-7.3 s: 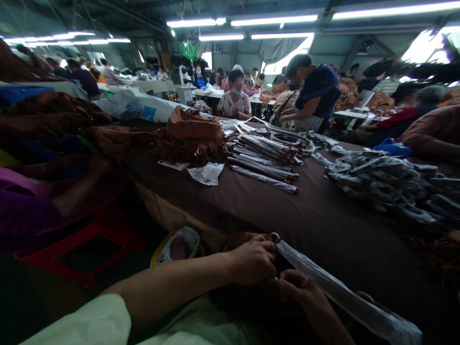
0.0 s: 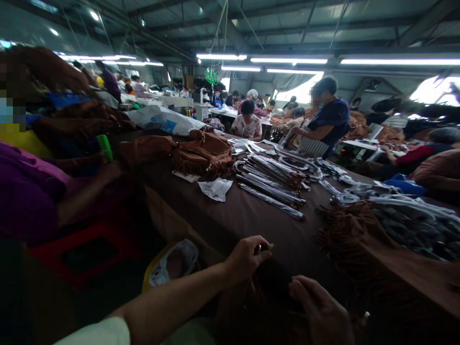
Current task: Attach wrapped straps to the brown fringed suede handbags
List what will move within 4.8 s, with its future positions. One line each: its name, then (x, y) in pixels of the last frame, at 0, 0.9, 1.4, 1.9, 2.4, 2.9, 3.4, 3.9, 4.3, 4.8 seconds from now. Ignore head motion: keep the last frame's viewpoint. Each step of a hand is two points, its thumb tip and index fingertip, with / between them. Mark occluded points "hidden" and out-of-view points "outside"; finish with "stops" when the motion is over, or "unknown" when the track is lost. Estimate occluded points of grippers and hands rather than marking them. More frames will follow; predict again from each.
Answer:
brown fringed suede handbag: (252, 314) (258, 313) (280, 328) (277, 331) (279, 335) outside outside outside outside outside
left hand: (272, 255)/(271, 252) (271, 262)/(271, 261) (273, 249)/(269, 251) (274, 248)/(270, 248) (271, 255)/(277, 237) (311, 310)/(310, 300) (312, 307)/(312, 306) (307, 320)/(301, 312) (311, 330)/(306, 323) (310, 333)/(304, 325)
right hand: (293, 284)/(291, 282) (275, 256)/(272, 266) (322, 342)/outside (339, 327)/(325, 313) (328, 324)/(323, 322) (322, 319)/(320, 316) (316, 313)/(316, 315) (313, 318)/(310, 321) (313, 333)/(314, 344) (321, 322)/(318, 325)

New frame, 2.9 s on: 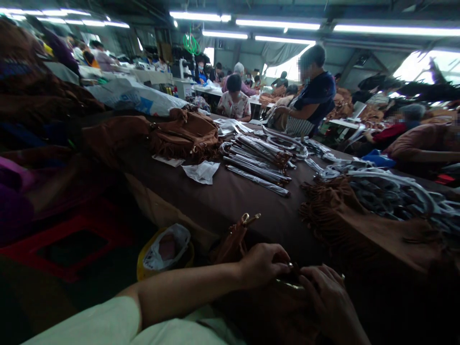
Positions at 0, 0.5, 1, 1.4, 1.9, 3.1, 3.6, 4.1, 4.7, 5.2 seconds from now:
brown fringed suede handbag: (266, 305) (265, 307) (263, 311) (264, 313) (267, 314) (267, 309) (268, 313) (268, 314) (270, 313) (269, 309)
left hand: (291, 272)/(290, 264) (291, 269)/(292, 269) (287, 280)/(282, 275) (290, 288)/(286, 282) (289, 290)/(284, 284) (293, 277)/(288, 280) (294, 283)/(292, 280) (303, 279)/(300, 277) (311, 282)/(303, 275) (293, 276)/(289, 276)
right hand: (300, 277)/(298, 275) (295, 274)/(295, 275) (292, 278)/(289, 281) (292, 290)/(292, 298) (298, 280)/(296, 283) (294, 282)/(290, 281) (298, 285)/(296, 290) (307, 281)/(304, 278) (306, 279)/(305, 276) (300, 283)/(296, 277)

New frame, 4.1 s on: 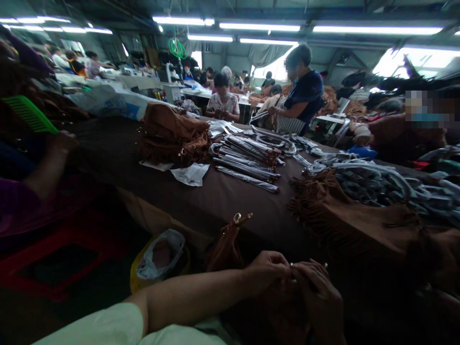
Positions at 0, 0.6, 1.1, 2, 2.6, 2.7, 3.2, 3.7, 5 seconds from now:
brown fringed suede handbag: (259, 309) (260, 307) (259, 304) (262, 301) (243, 289) (239, 283) (226, 280) (229, 289) (228, 293)
left hand: (291, 271)/(288, 270) (297, 272)/(291, 267) (282, 269)/(278, 270) (254, 286)/(258, 276) (241, 234)/(236, 221) (239, 231)/(233, 212) (237, 248)/(236, 237) (241, 254)/(239, 246) (241, 263)/(238, 249)
right hand: (295, 273)/(292, 270) (294, 270)/(294, 268) (289, 275)/(284, 269) (286, 268)/(284, 265) (269, 275)/(268, 260) (263, 259)/(261, 249) (236, 227)/(236, 225) (244, 230)/(240, 238) (240, 248)/(239, 238)

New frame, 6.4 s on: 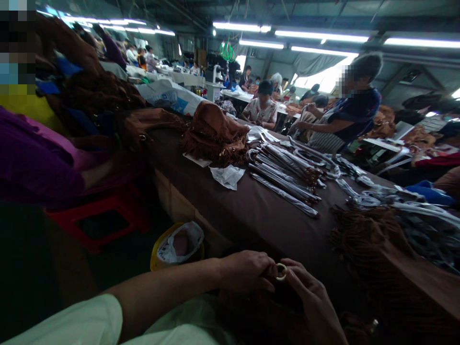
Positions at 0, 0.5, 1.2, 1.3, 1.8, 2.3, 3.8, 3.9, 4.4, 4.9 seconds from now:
brown fringed suede handbag: (260, 314) (253, 315) (247, 300) (260, 288) hidden hidden (250, 282) stops
white wrapped strap: (283, 195) (283, 195) (283, 195) (283, 195) (290, 198) (298, 202) (347, 251) (347, 250) (340, 249) (318, 266)
left hand: (275, 296)/(274, 277) (271, 295)/(272, 277) (265, 282)/(271, 253) (267, 282)/(272, 250) (268, 263)/(273, 256) (259, 236)/(263, 227) (276, 253)/(273, 238) (276, 254)/(272, 238) (277, 258)/(272, 240) (277, 258)/(272, 240)
right hand: (285, 270)/(280, 278) (277, 280)/(274, 277) (268, 269)/(264, 266) (285, 251)/(281, 251) (255, 175)/(255, 174) (255, 175)/(254, 180) (277, 229)/(285, 242) (276, 230)/(283, 242) (272, 229)/(280, 241) (272, 231)/(279, 243)

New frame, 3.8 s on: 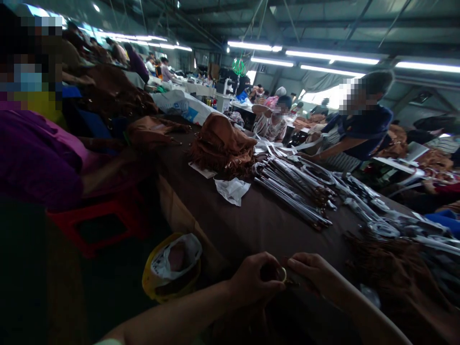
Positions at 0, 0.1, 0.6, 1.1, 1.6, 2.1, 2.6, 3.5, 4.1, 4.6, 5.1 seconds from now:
brown fringed suede handbag: (252, 324) (251, 323) (254, 322) (254, 325) (249, 325) (250, 318) (250, 317) (256, 320) (257, 329) (256, 341) (256, 338)
white wrapped strap: (368, 295) (367, 293) (355, 289) (328, 307) (328, 317) (329, 316) (329, 315) (334, 306) (341, 324) (347, 326) hidden
left hand: (284, 290)/(280, 269) (283, 291)/(278, 269) (284, 295)/(278, 271) (284, 296)/(279, 271) (283, 295)/(276, 267) (280, 291)/(282, 268) (279, 285)/(277, 267) (279, 297)/(277, 274) (286, 306)/(284, 282) (296, 331)/(282, 300) (290, 308)/(277, 294)
right hand: (285, 259)/(294, 276) (284, 260)/(292, 276) (279, 258)/(288, 273) (279, 262)/(286, 276) (276, 265)/(281, 279) (284, 259)/(287, 274) (284, 262)/(292, 281) (277, 268)/(289, 286) (284, 279)/(297, 301) (289, 288)/(305, 310) (284, 288)/(291, 310)

